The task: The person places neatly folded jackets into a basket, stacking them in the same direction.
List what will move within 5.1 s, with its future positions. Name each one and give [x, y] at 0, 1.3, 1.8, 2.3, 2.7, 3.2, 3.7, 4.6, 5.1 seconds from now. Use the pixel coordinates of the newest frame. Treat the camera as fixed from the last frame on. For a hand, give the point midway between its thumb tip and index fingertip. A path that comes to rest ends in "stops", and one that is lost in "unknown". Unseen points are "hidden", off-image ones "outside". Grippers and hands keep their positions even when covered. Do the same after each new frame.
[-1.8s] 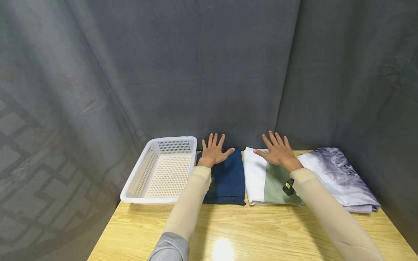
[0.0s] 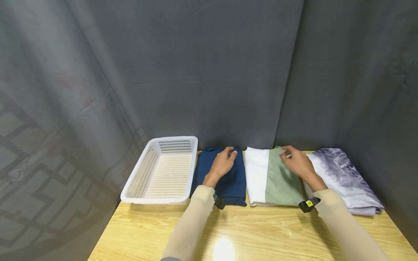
folded green and white jacket: [273, 177] [273, 177] [273, 176] [275, 178] [275, 180] [276, 180] [275, 180] [273, 174] [271, 168]
left hand: [238, 150] [253, 169] [257, 172] [258, 172] [256, 169] [260, 170] [259, 168] [257, 161] [253, 155]
right hand: [286, 151] [297, 166] [299, 170] [297, 170] [299, 170] [297, 171] [297, 168] [292, 166] [287, 161]

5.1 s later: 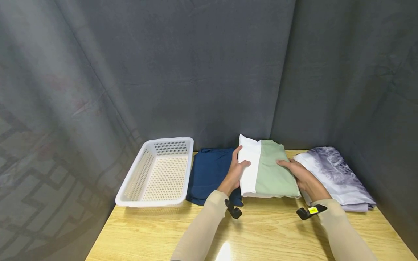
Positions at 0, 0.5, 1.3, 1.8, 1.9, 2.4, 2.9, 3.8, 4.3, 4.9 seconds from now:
folded green and white jacket: [266, 167] [263, 164] [255, 161] [247, 160] [245, 159] [238, 156] [228, 155] [211, 153] [202, 153] [193, 155]
left hand: [249, 155] [248, 152] [240, 149] [231, 147] [230, 147] [223, 144] [214, 143] [196, 141] [186, 142] [178, 143]
right hand: [283, 160] [282, 149] [268, 150] [261, 149] [260, 148] [254, 146] [243, 144] [225, 143] [215, 143] [206, 145]

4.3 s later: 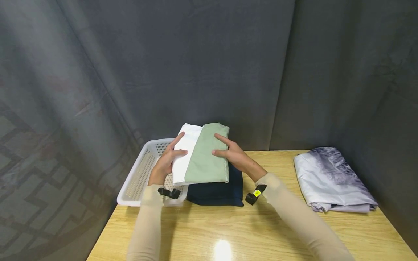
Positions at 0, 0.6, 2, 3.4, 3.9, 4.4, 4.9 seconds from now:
folded green and white jacket: [202, 154] [194, 155] [175, 158] [164, 165] [165, 167] [166, 172] [166, 174]
left hand: [187, 142] [179, 143] [161, 148] [150, 156] [150, 161] [150, 166] [152, 164]
right hand: [216, 143] [207, 145] [188, 148] [176, 158] [176, 162] [184, 163] [188, 166]

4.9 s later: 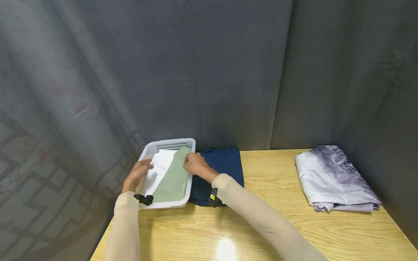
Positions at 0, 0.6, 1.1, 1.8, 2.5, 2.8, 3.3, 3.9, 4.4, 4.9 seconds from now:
folded navy blue jacket: [217, 177] [217, 177] [217, 177] [217, 177] [217, 177] [219, 177] [221, 179] [229, 178] [240, 178] [249, 178]
left hand: [152, 165] [162, 154] [180, 150] [207, 157] [217, 165] [212, 166] [206, 170] [212, 170] [222, 170] [229, 170]
right hand: [188, 167] [195, 164] [205, 161] [228, 159] [242, 164] [243, 167] [243, 167] [251, 167] [263, 167] [272, 168]

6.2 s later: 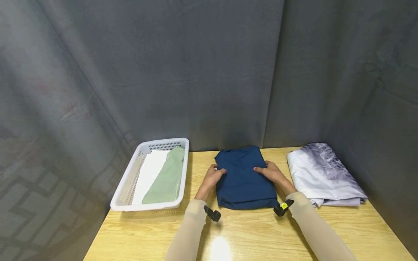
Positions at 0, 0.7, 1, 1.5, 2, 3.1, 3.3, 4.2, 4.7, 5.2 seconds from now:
folded navy blue jacket: [244, 178] [243, 176] [241, 175] [242, 174] [241, 177] [241, 170] [241, 168] [241, 161] [239, 159] [234, 158]
left hand: [224, 169] [225, 165] [224, 165] [223, 161] [228, 168] [228, 160] [228, 158] [227, 151] [225, 149] [219, 148]
right hand: [262, 167] [259, 165] [258, 164] [260, 158] [255, 165] [257, 158] [257, 156] [258, 149] unknown

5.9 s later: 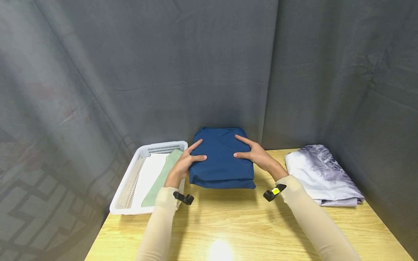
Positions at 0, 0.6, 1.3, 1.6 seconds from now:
folded navy blue jacket: [221, 158] [211, 158] [199, 158] [195, 160]
left hand: [207, 149] [196, 150] [185, 151] [181, 152]

